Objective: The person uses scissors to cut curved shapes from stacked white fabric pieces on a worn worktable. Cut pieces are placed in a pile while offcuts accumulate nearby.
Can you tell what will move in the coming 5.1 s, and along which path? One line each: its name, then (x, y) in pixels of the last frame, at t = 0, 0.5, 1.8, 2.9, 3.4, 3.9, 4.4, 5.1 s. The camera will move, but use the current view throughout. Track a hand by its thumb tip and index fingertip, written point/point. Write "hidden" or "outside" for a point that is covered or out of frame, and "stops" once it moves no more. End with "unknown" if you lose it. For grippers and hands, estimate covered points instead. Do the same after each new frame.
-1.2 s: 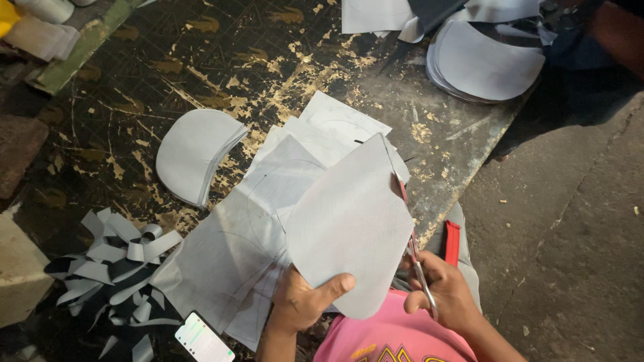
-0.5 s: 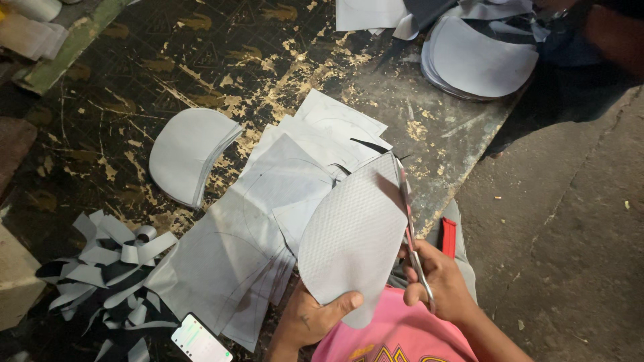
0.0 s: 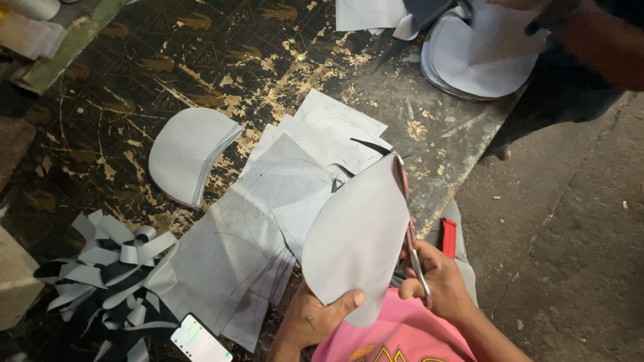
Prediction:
metal scissors: (411, 236) (411, 233) (428, 214) (420, 223) (419, 229) (421, 230) (412, 243) (371, 258)
curved white fabric piece: (355, 239) (355, 246) (206, 222) (185, 150) (192, 144) stops
left hand: (362, 294)/(354, 271) (362, 301)/(356, 277) (195, 213)/(195, 205) (178, 189)/(162, 163) (186, 186)/(172, 158) (184, 183)/(159, 159) (339, 237)/(334, 218) (360, 255)/(367, 237)
right hand: (400, 288)/(399, 258) (395, 284)/(400, 256) (417, 255)/(418, 242) (405, 262)/(409, 244) (409, 266)/(419, 253) (413, 269)/(423, 257) (398, 277)/(416, 254) (405, 315)/(386, 268)

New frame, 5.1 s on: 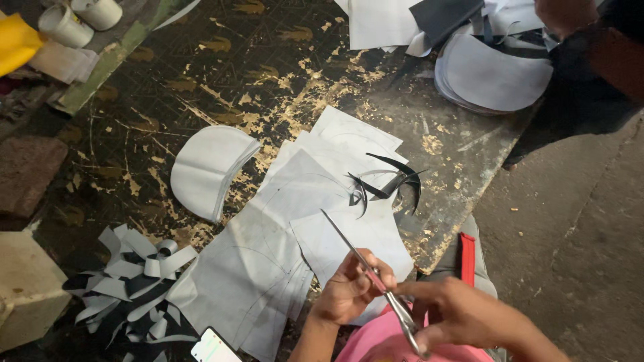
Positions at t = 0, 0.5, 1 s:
left hand: (366, 279)/(372, 260) (368, 280)/(388, 260) (374, 281)/(392, 264)
right hand: (412, 342)/(392, 292) (394, 284)/(392, 264) (394, 290)/(395, 277)

